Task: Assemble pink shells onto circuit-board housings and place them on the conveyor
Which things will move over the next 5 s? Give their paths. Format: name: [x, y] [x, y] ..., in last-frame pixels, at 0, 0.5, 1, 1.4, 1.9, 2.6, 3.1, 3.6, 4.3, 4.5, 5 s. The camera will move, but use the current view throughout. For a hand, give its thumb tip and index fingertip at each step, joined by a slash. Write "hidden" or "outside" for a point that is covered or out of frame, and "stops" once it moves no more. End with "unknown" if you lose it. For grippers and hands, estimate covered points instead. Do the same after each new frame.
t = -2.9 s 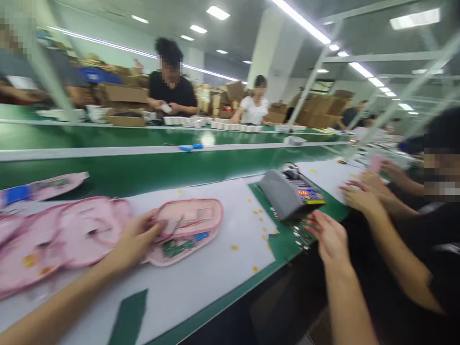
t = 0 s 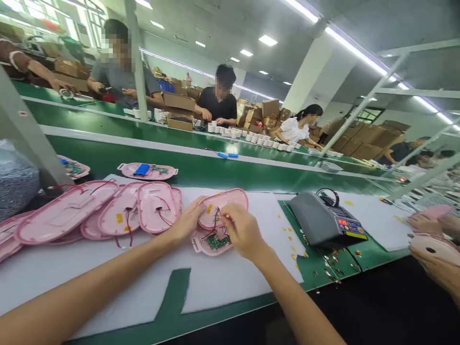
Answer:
pink shell cover with wires: [224, 207] [217, 202] [219, 203] [224, 205] [213, 234] [216, 226] [230, 191] [237, 174] stops
pink housing with circuit board and battery: [216, 241] [216, 241] [216, 241] [216, 241] [214, 248] [241, 214] [229, 201] [237, 180] stops
pink housing with circuit board and battery: [147, 172] [147, 172] [147, 172] [147, 172] [147, 172] [175, 169] [144, 214] [226, 250] stops
pink shell cover with wires: [157, 206] [157, 206] [157, 206] [157, 206] [157, 206] [157, 206] [157, 206] [157, 206] [193, 198] [233, 215] [255, 221]
left hand: [210, 205]/[216, 200] [204, 206]/[210, 203] [206, 217]/[212, 203] [210, 222]/[216, 201] [193, 224]/[213, 214] [178, 164]/[175, 162] [139, 217]/[146, 210] [131, 246]/[128, 262] [189, 176]/[177, 170] [226, 185]/[219, 184] [214, 246]/[213, 248]
right hand: [229, 218]/[225, 224] [207, 217]/[210, 223] [210, 215]/[219, 220] [239, 206]/[243, 210] [220, 272]/[203, 223] [216, 231]/[206, 216] [223, 194]/[224, 173] [207, 197]/[207, 188] [237, 203]/[235, 191] [236, 197]/[232, 189] [263, 212]/[267, 203]

